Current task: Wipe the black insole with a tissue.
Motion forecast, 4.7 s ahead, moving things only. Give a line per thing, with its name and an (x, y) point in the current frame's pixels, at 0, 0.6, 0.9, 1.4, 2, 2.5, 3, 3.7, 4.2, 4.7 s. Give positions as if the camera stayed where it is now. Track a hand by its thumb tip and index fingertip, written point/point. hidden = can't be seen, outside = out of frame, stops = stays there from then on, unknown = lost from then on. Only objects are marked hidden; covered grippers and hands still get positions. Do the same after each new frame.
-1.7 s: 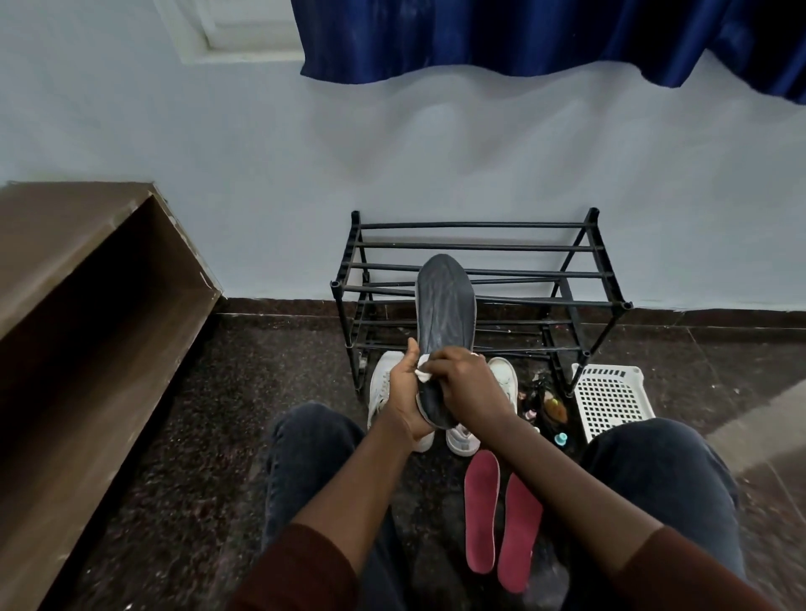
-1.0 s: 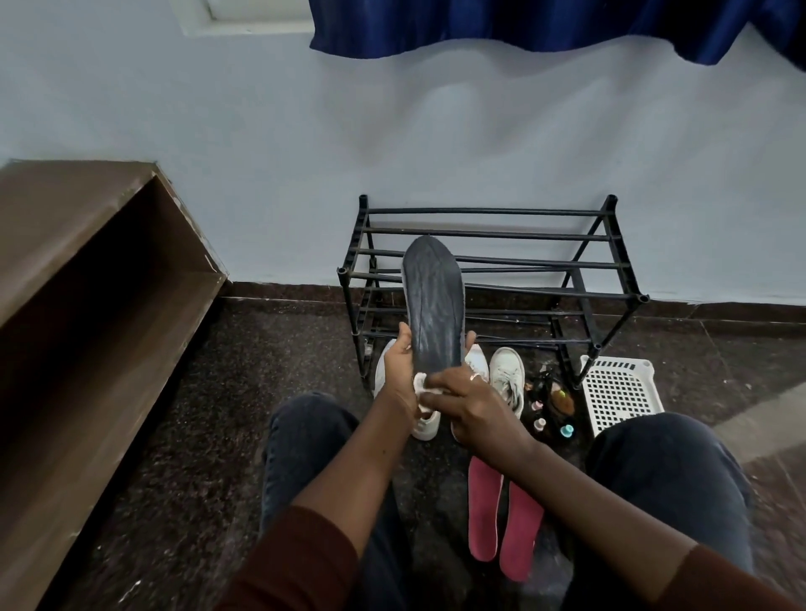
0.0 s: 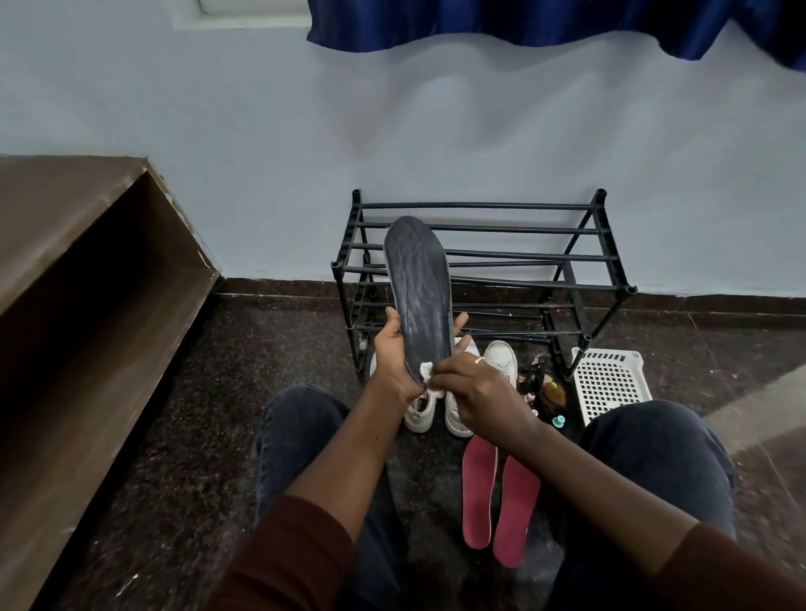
black insole: (422, 302) (405, 294) (416, 295) (436, 308) (430, 309) (417, 306) (439, 319) (442, 322) (442, 323) (430, 327)
white tissue: (429, 375) (440, 365) (436, 349) (443, 331) (447, 360) (456, 377) (471, 350) (478, 347) (478, 343) (496, 325)
left hand: (396, 306)/(445, 305) (384, 313)/(436, 306) (386, 312)/(440, 310) (404, 322)/(459, 323) (399, 326)/(459, 328) (392, 316)/(439, 317) (455, 352)/(460, 349) (464, 362)/(461, 348) (474, 363)/(473, 348) (427, 336)/(462, 339)
right hand: (454, 384)/(431, 383) (450, 381)/(437, 366) (445, 367)/(432, 357) (447, 351)/(442, 352) (455, 364)/(445, 359) (460, 379)/(450, 374) (480, 350)/(469, 345) (482, 340)/(479, 339) (473, 342)/(475, 338) (501, 332)/(505, 321)

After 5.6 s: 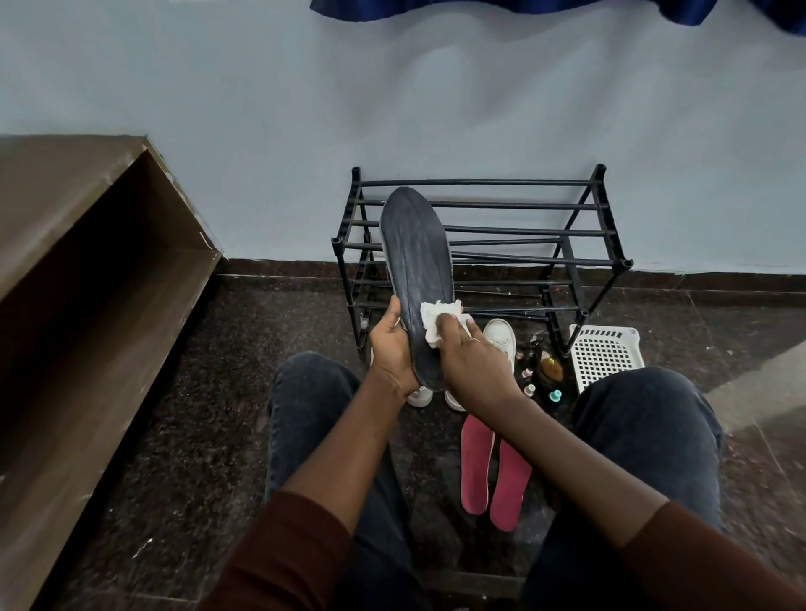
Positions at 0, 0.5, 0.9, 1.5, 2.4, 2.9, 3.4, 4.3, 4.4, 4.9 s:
black insole: (419, 285) (423, 292) (411, 287) (405, 290) (410, 305) (436, 320) (441, 324) (445, 334) (443, 332) (450, 325)
white tissue: (440, 319) (443, 337) (438, 346) (454, 341) (457, 347) (436, 323) (420, 356) (424, 334) (421, 338) (427, 327)
left hand: (402, 298)/(453, 300) (406, 305)/(459, 309) (393, 301)/(440, 297) (395, 307)/(436, 302) (390, 296)/(437, 289) (412, 310)/(454, 311) (415, 312)/(465, 314) (424, 319)/(436, 333) (422, 318)/(435, 340) (429, 320)/(441, 330)
right hand: (449, 339)/(445, 312) (461, 356)/(453, 337) (458, 359)/(440, 349) (446, 345)/(449, 338) (455, 340)/(462, 355) (436, 316)/(431, 309) (432, 359)/(417, 356) (444, 327)/(432, 289) (440, 330)/(428, 290) (447, 318)/(436, 278)

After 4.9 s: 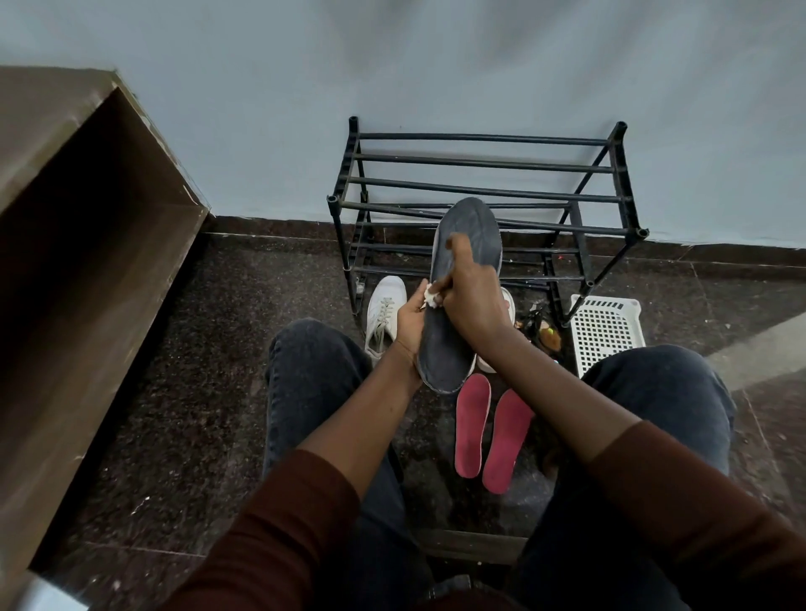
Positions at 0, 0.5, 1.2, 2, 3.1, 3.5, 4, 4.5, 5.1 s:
black insole: (455, 295) (451, 283) (447, 272) (463, 271) (460, 289) (459, 272) (477, 269) (465, 253) (450, 258)
white tissue: (432, 297) (433, 319) (433, 327) (432, 314) (446, 309) (438, 332) (467, 278) (441, 323) (443, 336)
left hand: (433, 290)/(445, 300) (432, 268)/(463, 278) (420, 263)/(471, 268) (432, 271)/(453, 297) (455, 279)/(468, 281) (432, 267)/(469, 277) (454, 272)/(488, 276) (420, 259)/(482, 262) (424, 263)/(474, 272)
right hand: (453, 288)/(443, 244) (457, 314)/(447, 272) (457, 327)/(449, 280) (452, 318)/(439, 272) (468, 305)/(462, 271) (465, 333)/(451, 295) (482, 278)/(489, 243) (467, 325)/(458, 285) (472, 335)/(455, 297)

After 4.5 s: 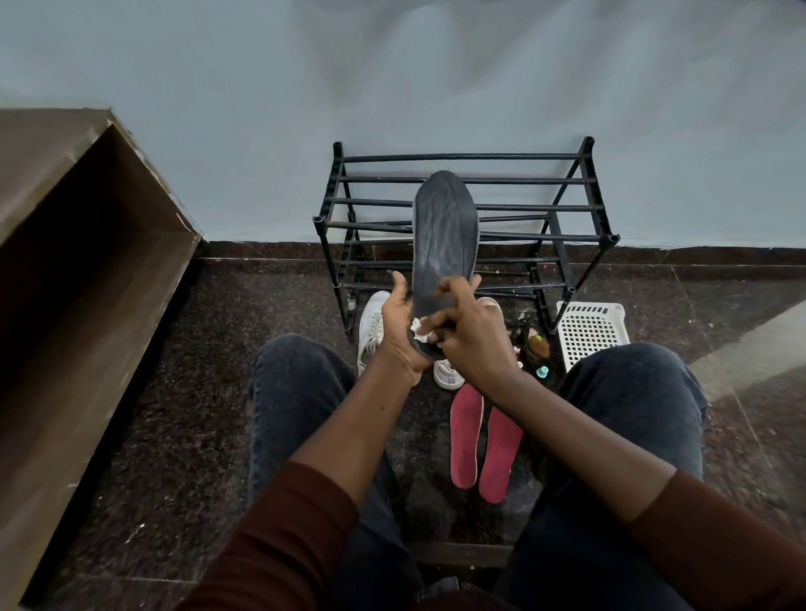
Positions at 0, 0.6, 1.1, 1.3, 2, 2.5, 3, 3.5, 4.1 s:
black insole: (442, 263) (428, 269) (424, 263) (441, 273) (435, 276) (443, 296) (429, 317) (441, 334) (441, 341)
white tissue: (421, 330) (424, 342) (423, 350) (442, 308) (447, 297) (458, 318) (444, 344) (421, 301) (418, 300)
left hand: (401, 271)/(459, 272) (404, 275)/(452, 281) (394, 274)/(447, 277) (413, 280)/(456, 281) (412, 289)/(456, 287) (401, 299)/(435, 294) (391, 259)/(455, 273) (412, 278)/(454, 303) (461, 305)/(465, 300)
right hand: (446, 330)/(434, 293) (451, 340)/(432, 304) (450, 352)/(429, 313) (462, 311)/(452, 274) (463, 298)/(460, 272) (463, 322)/(464, 311) (456, 348)/(452, 338) (431, 305)/(426, 301) (425, 300)/(429, 301)

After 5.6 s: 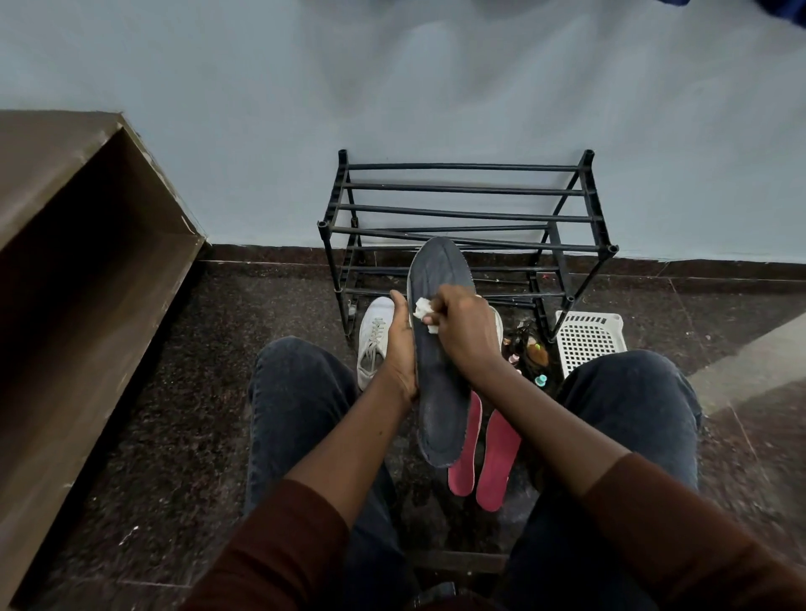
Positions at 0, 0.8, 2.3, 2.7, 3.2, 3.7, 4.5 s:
black insole: (441, 350) (435, 346) (428, 347) (433, 319) (438, 312) (430, 312) (426, 306)
white tissue: (426, 312) (426, 341) (420, 357) (439, 291) (448, 283) (435, 315) (445, 293)
left hand: (405, 291)/(458, 313) (401, 291)/(457, 303) (395, 305)/(448, 316) (424, 283)/(454, 290) (411, 285)/(452, 290) (398, 285)/(447, 292) (394, 284)/(443, 288)
right hand: (440, 310)/(439, 312) (441, 347)/(442, 348) (441, 371)/(423, 362) (460, 290)/(452, 267) (465, 284)/(461, 262) (449, 314)/(449, 297) (460, 295)/(456, 277)

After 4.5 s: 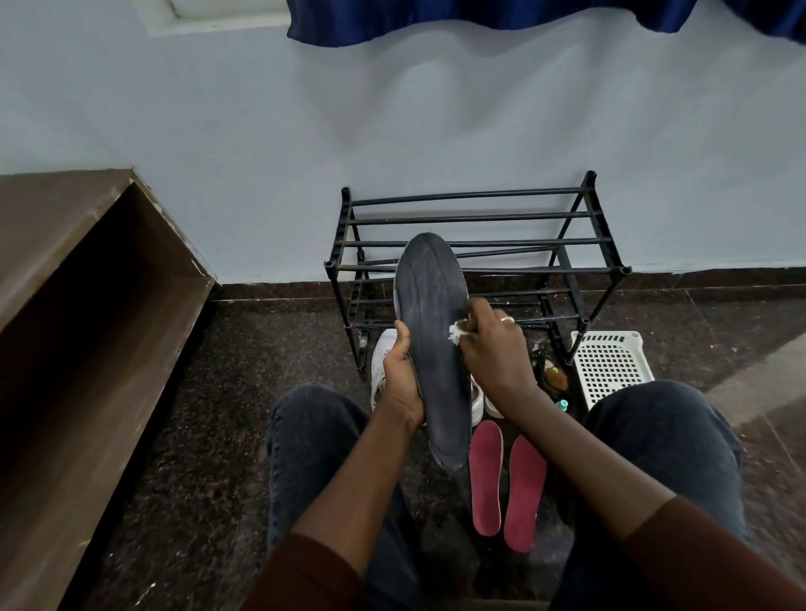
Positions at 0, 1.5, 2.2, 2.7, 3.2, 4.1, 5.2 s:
black insole: (438, 346) (429, 362) (435, 364) (438, 371) (444, 370) (445, 377) (447, 379)
white tissue: (457, 333) (442, 383) (445, 387) (440, 350) (449, 329) (445, 329) (454, 350)
left hand: (404, 326)/(454, 328) (397, 340)/(452, 346) (400, 343)/(458, 348) (402, 346)/(455, 347) (408, 344)/(456, 348) (411, 347)/(455, 351) (413, 350)/(465, 355)
right hand: (472, 334)/(466, 315) (449, 388)/(444, 385) (452, 390)/(447, 385) (449, 352)/(443, 346) (453, 332)/(455, 325) (450, 329)/(447, 324) (463, 360)/(459, 357)

